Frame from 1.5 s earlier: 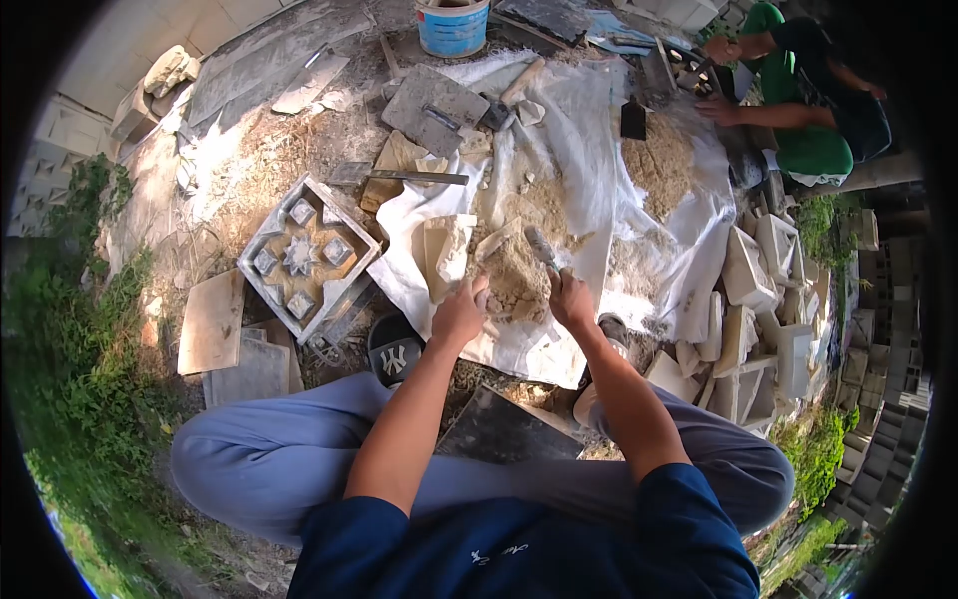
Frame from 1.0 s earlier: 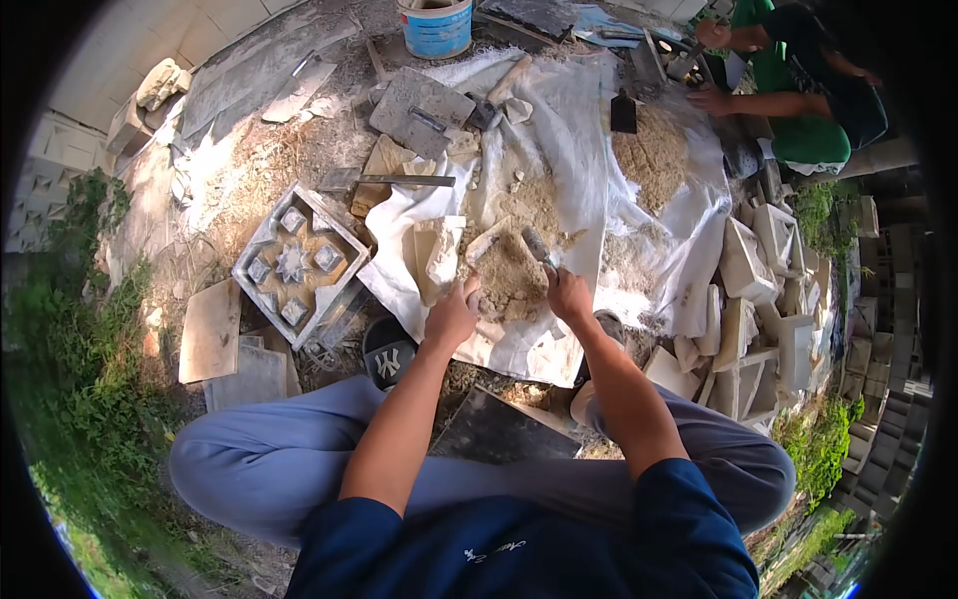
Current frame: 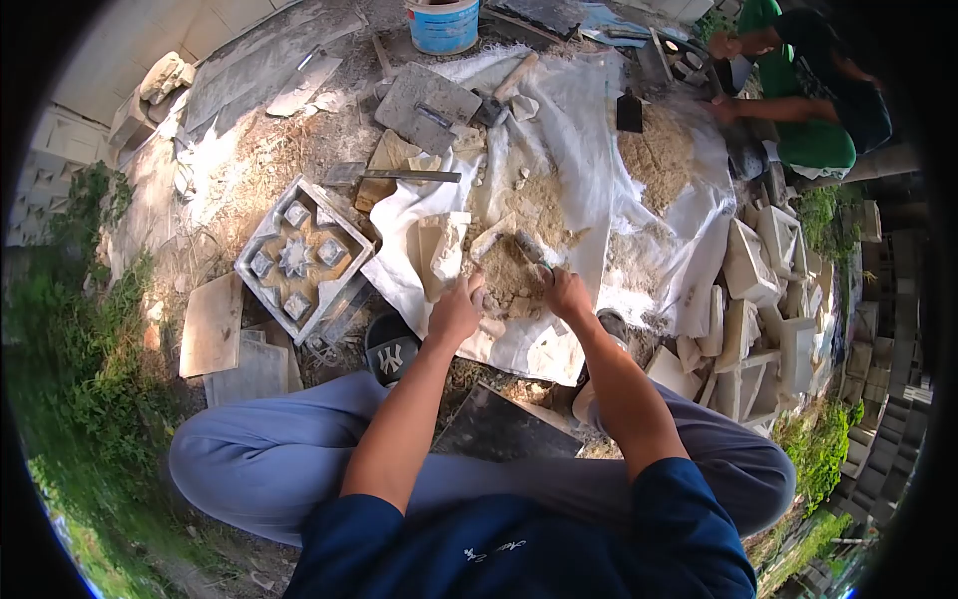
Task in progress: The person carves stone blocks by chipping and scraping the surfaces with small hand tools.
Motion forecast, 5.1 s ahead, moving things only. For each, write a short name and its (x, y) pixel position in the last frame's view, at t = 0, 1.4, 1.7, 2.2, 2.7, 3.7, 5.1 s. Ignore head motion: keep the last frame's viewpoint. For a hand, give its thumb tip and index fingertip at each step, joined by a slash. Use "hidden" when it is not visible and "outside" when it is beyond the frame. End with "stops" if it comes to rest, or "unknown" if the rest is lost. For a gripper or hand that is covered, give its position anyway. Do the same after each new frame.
green-handled metal scraper: (534, 256) (528, 257) (531, 255) (585, 266) (526, 266) (535, 251) (541, 242)
right hand: (545, 270)/(554, 281) (539, 270)/(551, 280) (541, 271)/(553, 280) (584, 278)/(581, 300) (532, 280)/(538, 303) (544, 262)/(548, 283) (546, 260)/(551, 279)

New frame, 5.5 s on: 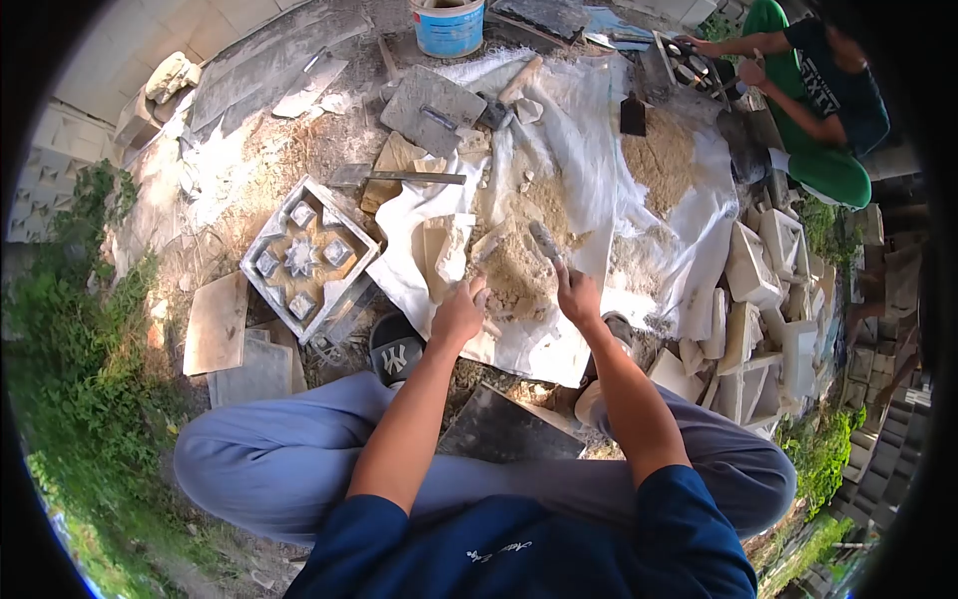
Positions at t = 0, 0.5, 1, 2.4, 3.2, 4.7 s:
green-handled metal scraper: (549, 250) (560, 263) (567, 275) (543, 237) (543, 243) (532, 263)
right hand: (556, 268)/(559, 286) (564, 282)/(566, 300) (571, 293)/(573, 311) (548, 258)/(549, 276) (552, 262)/(553, 284) (541, 283)/(547, 296)

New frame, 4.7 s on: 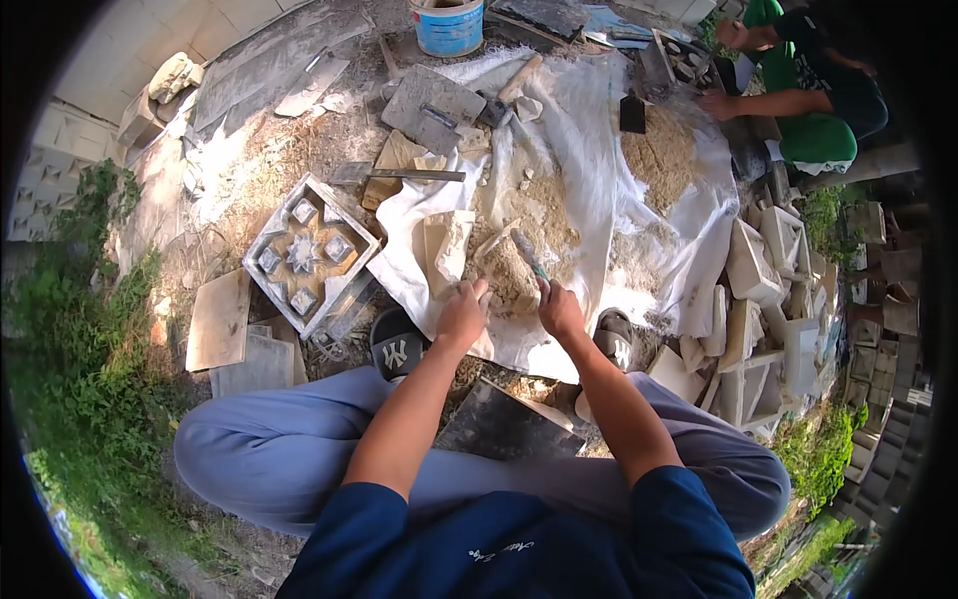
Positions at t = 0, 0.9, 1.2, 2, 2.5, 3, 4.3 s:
green-handled metal scraper: (531, 259) (531, 263) (539, 254) (540, 260) (553, 225) (538, 236) (580, 244)
right hand: (540, 279)/(546, 293) (542, 278)/(547, 289) (545, 276)/(551, 291) (552, 270)/(558, 288) (556, 248)/(563, 273) (548, 248)/(559, 268) (587, 258)/(589, 280)

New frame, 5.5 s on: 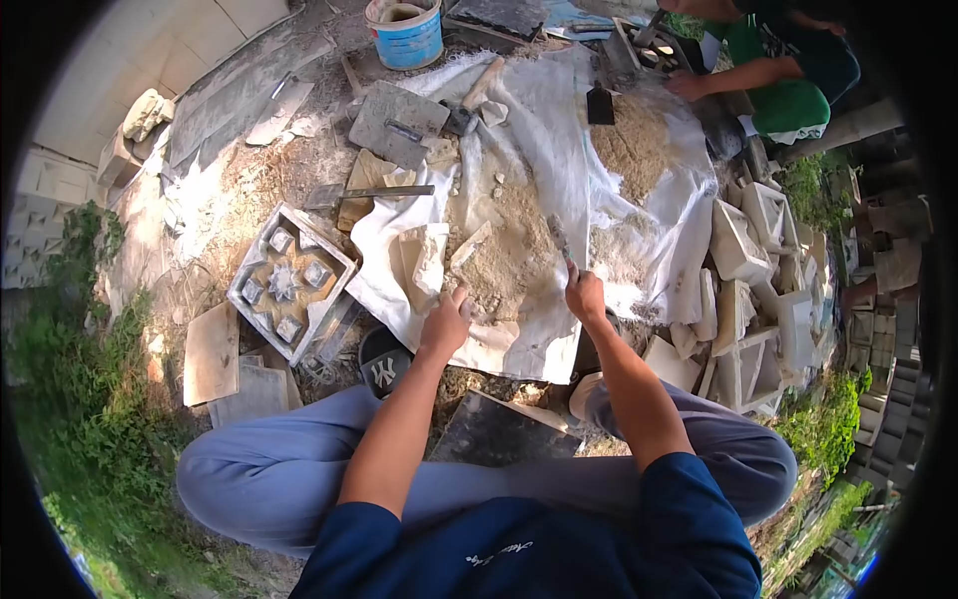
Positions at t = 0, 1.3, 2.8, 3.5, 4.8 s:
green-handled metal scraper: (561, 244) (545, 271) (547, 279) stops
right hand: (567, 264)/(571, 286) (554, 290)/(559, 312) (554, 301)/(557, 321) (554, 300)/(556, 321) (557, 308)/(558, 322)

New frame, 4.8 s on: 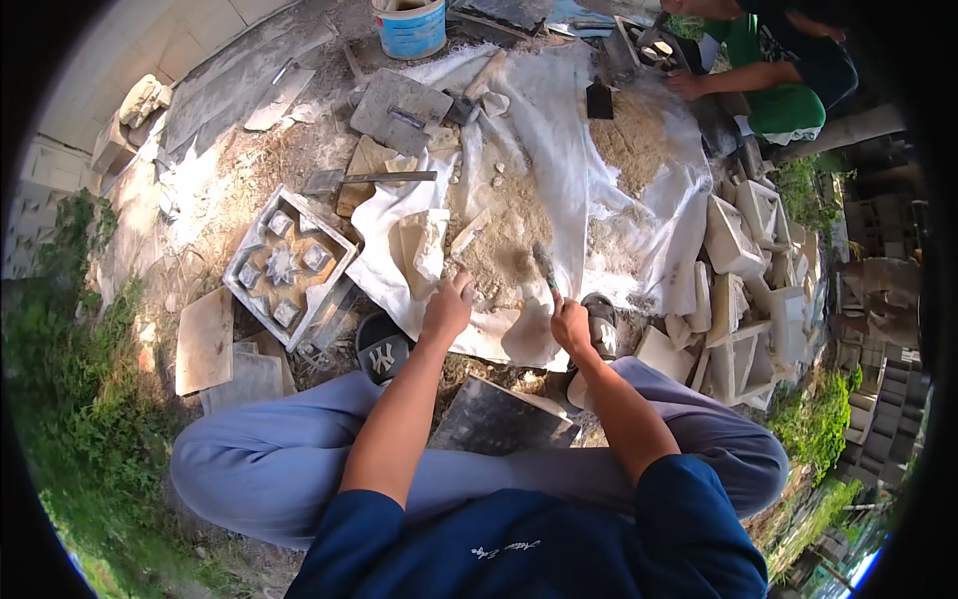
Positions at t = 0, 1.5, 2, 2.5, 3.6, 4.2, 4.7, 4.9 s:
green-handled metal scraper: (546, 271) (531, 268) (514, 237) (515, 236) (510, 250) (510, 261) (506, 256) (509, 237)
left hand: (470, 287)/(460, 275) (468, 291)/(462, 281) (472, 285)/(451, 281) (469, 285)/(450, 287) (469, 284)/(449, 287) (467, 283)/(447, 286) (467, 281)/(450, 289) (469, 284)/(455, 295)
right hand: (555, 296)/(556, 310) (541, 290)/(547, 316) (531, 265)/(532, 274) (529, 271)/(535, 286) (529, 276)/(538, 286) (527, 281)/(538, 293) (521, 274)/(535, 287) (527, 266)/(538, 282)

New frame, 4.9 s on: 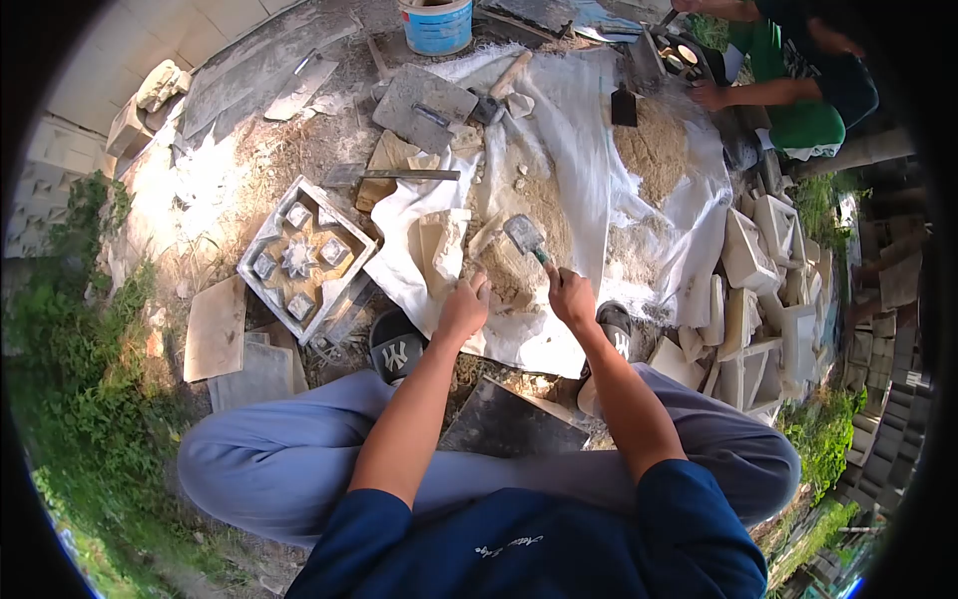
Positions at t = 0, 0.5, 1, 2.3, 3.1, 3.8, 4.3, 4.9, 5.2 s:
green-handled metal scraper: (530, 241) (537, 239) (528, 236) (524, 239) (525, 248) (539, 258) (527, 272) (498, 279) (506, 277)
broken sand-crusted stone block: (500, 258) (500, 256) (497, 255) (497, 256) (496, 252) (487, 246) (472, 252) (458, 250) (460, 251)
left hand: (487, 286)/(473, 297) (486, 285)/(473, 295) (489, 285)/(474, 295) (490, 286)/(481, 287) (490, 281)/(482, 285) (481, 276)/(470, 274) (470, 293)/(451, 299) (458, 301)/(440, 306) (461, 303)/(442, 307)
right hand: (546, 271)/(556, 288) (555, 271)/(562, 286) (546, 266)/(554, 283) (544, 268)/(557, 282) (551, 272)/(536, 251) (569, 288)/(560, 264) (562, 295)/(554, 273) (539, 301)/(525, 278) (540, 296)/(533, 276)

